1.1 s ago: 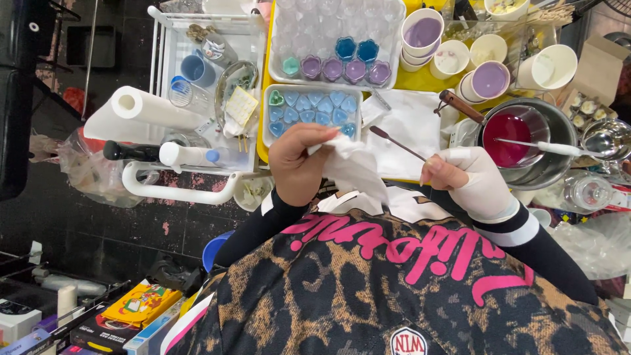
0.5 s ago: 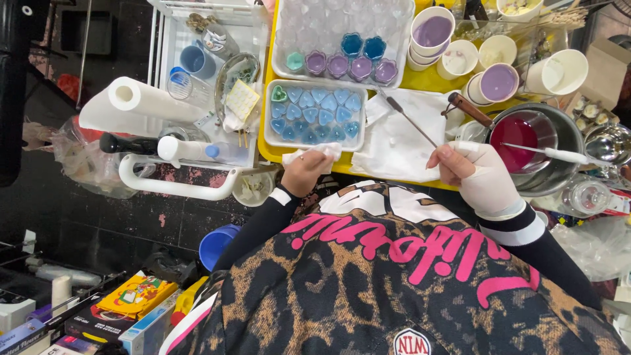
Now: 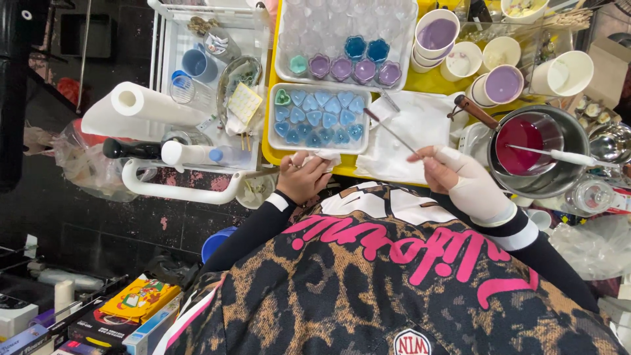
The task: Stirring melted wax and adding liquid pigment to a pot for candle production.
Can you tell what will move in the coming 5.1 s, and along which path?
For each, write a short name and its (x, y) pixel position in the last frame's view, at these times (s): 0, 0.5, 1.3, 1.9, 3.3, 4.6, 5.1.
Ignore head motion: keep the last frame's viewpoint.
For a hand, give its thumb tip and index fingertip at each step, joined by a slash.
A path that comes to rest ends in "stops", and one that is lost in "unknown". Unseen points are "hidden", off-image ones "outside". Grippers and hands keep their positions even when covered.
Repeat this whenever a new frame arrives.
long metal stirring spatula: (408, 149) (416, 146) (450, 163) (447, 170) (625, 156) (508, 188) (498, 200)
crumpled white tissue: (320, 159) (330, 152) (361, 171) (387, 186) stops
left hand: (329, 172)/(328, 160) (329, 165)/(330, 155) (403, 98)/(380, 96) (399, 91)/(382, 93) (386, 101)/(377, 97) (391, 159)/(386, 153) (396, 171)/(391, 161)
right hand: (429, 157)/(415, 168) (429, 183)/(417, 172) (423, 213)/(431, 193) (456, 203)/(450, 190) outside (546, 209)/(519, 189) (510, 219)/(493, 200)

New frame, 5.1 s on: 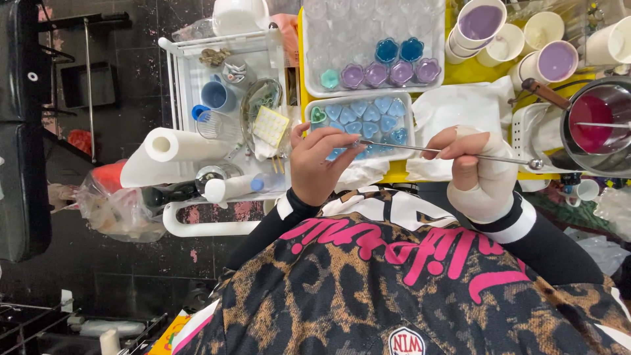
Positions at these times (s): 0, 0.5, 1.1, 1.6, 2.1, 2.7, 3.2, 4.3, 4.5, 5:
long metal stirring spatula: (449, 153) (456, 144) (429, 129) (426, 103) (429, 94) (436, 93) (436, 93) (440, 97) (440, 97) (432, 107)
light blue heart-shaped candle cup: (333, 111) (333, 111) (333, 111) (333, 111) (333, 111) (333, 111) (333, 111) (320, 96) (320, 110) (357, 125)
left hand: (361, 149)/(353, 141) (373, 151)/(369, 139) (357, 144)/(353, 133) (351, 140)/(345, 128) (355, 134)/(348, 120) (303, 112)/(300, 107) (325, 117)/(309, 101) (325, 113)/(308, 104) (335, 120)/(317, 108) (369, 143)/(354, 115)
right hand: (459, 168)/(448, 155) (470, 151)/(457, 145) (440, 131)/(430, 127) (449, 97)/(436, 104) (467, 75)/(447, 90) (478, 74)/(456, 91) (479, 75)/(458, 91) (483, 81)/(462, 96) (483, 79)/(462, 94) (476, 87)/(456, 100)

